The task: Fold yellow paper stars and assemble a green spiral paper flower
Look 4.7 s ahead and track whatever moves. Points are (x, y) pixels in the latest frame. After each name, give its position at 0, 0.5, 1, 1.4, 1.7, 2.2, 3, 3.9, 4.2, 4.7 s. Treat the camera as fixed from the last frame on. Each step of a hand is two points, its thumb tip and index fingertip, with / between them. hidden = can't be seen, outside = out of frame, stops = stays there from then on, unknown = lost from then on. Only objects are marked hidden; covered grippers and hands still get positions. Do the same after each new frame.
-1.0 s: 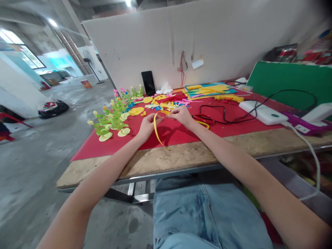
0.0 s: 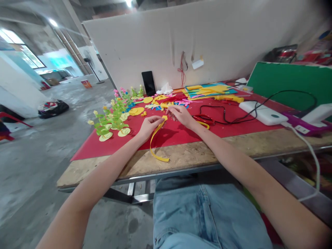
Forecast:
long yellow paper strip: (154, 135) (156, 141) (155, 137) (155, 138) (158, 138) (162, 135) (169, 125) (181, 117) (177, 110) (173, 110)
left hand: (165, 119)/(165, 121) (162, 118)/(164, 120) (164, 118)/(164, 120) (165, 120)/(164, 122) (159, 115)/(162, 120) (162, 119)/(161, 118) (162, 117)/(158, 117) (161, 117)/(156, 117) (161, 117)/(157, 117) (165, 120)/(163, 121)
right hand: (168, 108)/(167, 115) (163, 118)/(166, 121) (164, 119)/(166, 119) (164, 120)/(167, 120) (164, 120)/(166, 119) (163, 116)/(165, 116) (163, 117)/(164, 118) (164, 113)/(165, 117) (164, 115)/(165, 117) (162, 116)/(168, 120)

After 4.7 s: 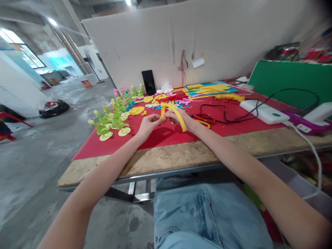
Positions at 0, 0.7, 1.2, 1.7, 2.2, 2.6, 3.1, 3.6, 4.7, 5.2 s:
long yellow paper strip: (173, 109) (148, 114) (144, 127) (157, 113) (160, 111) (162, 112) (163, 110) (163, 110) (164, 112) (163, 113)
left hand: (165, 119)/(164, 120) (163, 120)/(161, 123) (164, 120)/(166, 126) (158, 113)/(162, 118) (163, 117)/(165, 117) (163, 117)/(165, 116) (163, 116)/(161, 117) (162, 116)/(161, 116) (165, 119)/(164, 121) (165, 120)/(165, 124)
right hand: (162, 115)/(168, 120) (165, 120)/(160, 114) (164, 119)/(164, 120) (165, 114)/(166, 116) (164, 115)/(165, 114) (164, 115)/(163, 113) (164, 115)/(165, 116) stops

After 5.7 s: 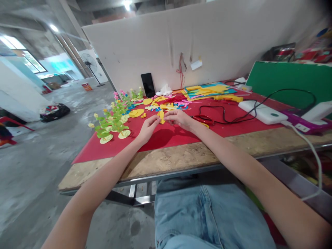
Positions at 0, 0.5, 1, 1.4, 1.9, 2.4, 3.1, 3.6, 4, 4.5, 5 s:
long yellow paper strip: (162, 116) (162, 114) (161, 111) (161, 112) (159, 114) (155, 113) (155, 113) stops
left hand: (161, 119)/(161, 124) (159, 119)/(161, 117) (159, 118)/(159, 118) (161, 119)/(159, 120) (161, 120)/(159, 116) (159, 117)/(159, 118) (159, 117)/(158, 116) (159, 117)/(158, 117) (160, 118)/(159, 119) stops

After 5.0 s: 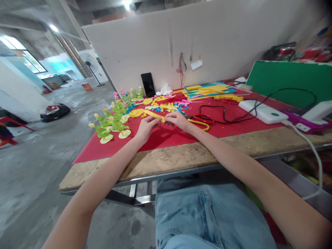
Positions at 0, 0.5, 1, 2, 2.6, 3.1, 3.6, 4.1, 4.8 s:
long yellow paper strip: (155, 116) (156, 115) (156, 115) (151, 112) (149, 104) (152, 113) (156, 115) (160, 113) (162, 113)
left hand: (162, 120)/(161, 120) (162, 119)/(161, 120) (161, 119)/(160, 119) (162, 120)/(161, 118) (161, 118)/(163, 119) (162, 120)/(163, 118) (163, 120)/(163, 120) (163, 120)/(160, 118) (166, 121)/(164, 126)
right hand: (164, 120)/(164, 125) (164, 119)/(166, 125) (163, 120)/(164, 123) (164, 121)/(163, 125) (165, 118)/(163, 122) (163, 116)/(166, 123) (164, 117)/(165, 117) stops

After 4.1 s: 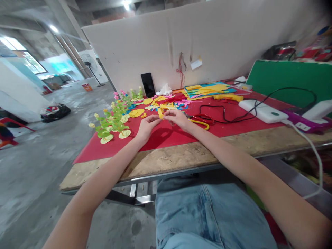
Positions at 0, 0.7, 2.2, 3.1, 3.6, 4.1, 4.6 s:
long yellow paper strip: (160, 113) (162, 113) (162, 113) (163, 104) (163, 126) (160, 115) (151, 116)
left hand: (163, 120)/(160, 118) (166, 121)/(164, 126) (165, 122)/(165, 126) (159, 120)/(160, 124) (158, 118)/(160, 123) (161, 121)/(163, 119) (162, 120)/(161, 119)

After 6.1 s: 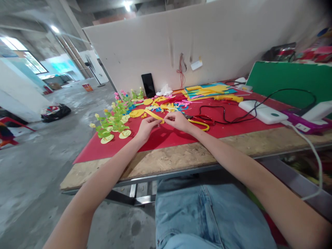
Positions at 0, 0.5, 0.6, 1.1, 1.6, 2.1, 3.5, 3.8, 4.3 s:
long yellow paper strip: (155, 116) (154, 115) (154, 115) (163, 127) (170, 120) (162, 114) (164, 114) (164, 111) (162, 121)

